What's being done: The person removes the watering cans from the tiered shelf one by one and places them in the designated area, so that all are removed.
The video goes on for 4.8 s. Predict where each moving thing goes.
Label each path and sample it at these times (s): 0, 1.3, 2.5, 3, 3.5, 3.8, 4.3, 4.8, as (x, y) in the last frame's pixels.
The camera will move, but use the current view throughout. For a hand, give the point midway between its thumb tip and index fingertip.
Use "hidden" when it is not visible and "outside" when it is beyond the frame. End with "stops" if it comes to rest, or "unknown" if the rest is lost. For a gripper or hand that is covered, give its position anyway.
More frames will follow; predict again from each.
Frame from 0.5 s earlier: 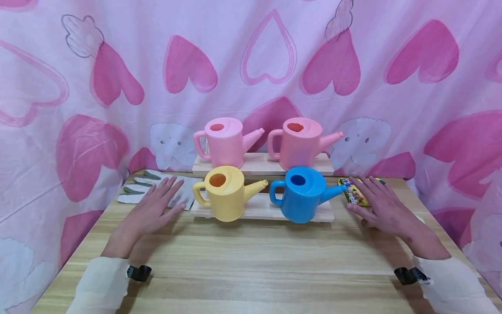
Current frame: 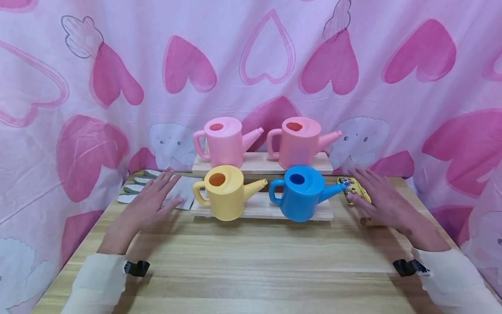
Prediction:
light pink watering can: (225, 141) (225, 141) (225, 141) (225, 142) (222, 137) (221, 132) (235, 136) (266, 158)
left hand: (180, 188) (193, 138) (201, 141) (200, 142) (195, 136) (193, 131) (202, 138) (231, 160)
right hand: (350, 183) (326, 159) stops

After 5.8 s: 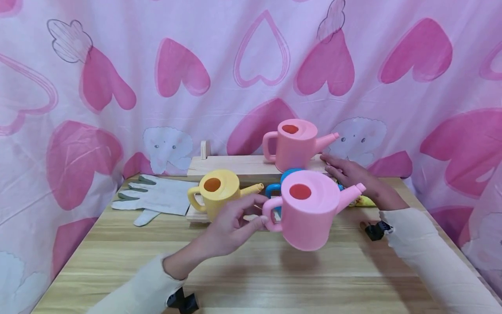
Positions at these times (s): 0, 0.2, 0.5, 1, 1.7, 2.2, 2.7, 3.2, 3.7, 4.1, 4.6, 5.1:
light pink watering can: (308, 210) (313, 219) (322, 236) (328, 242) (335, 243) stops
left hand: (274, 216) (283, 229) (294, 247) (307, 261) (314, 260) (313, 255) (298, 226) (275, 161) (271, 132) (271, 131) (273, 137) (272, 137)

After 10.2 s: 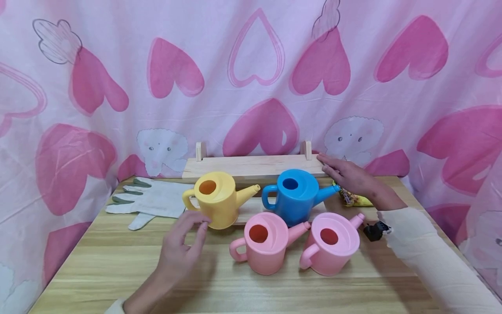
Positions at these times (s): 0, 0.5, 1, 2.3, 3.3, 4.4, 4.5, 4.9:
yellow watering can: (217, 200) (217, 200) (217, 200) (209, 203) (198, 237) (205, 240) stops
left hand: (209, 224) (186, 201) (184, 196) (176, 206) (162, 243) (172, 248) stops

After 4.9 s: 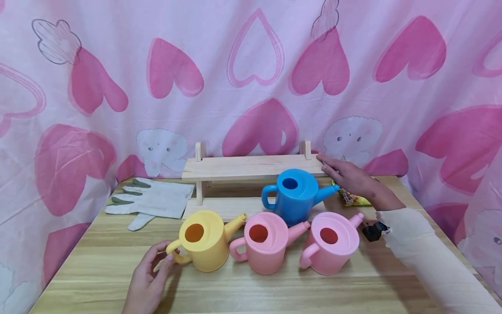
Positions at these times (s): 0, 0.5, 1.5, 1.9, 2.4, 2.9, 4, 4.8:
blue watering can: (296, 196) (296, 196) (296, 196) (296, 196) (295, 196) (295, 196) (294, 185) (257, 169)
left hand: (173, 249) (172, 233) (250, 191) (261, 184) (272, 190) (272, 195) (269, 178) (231, 165)

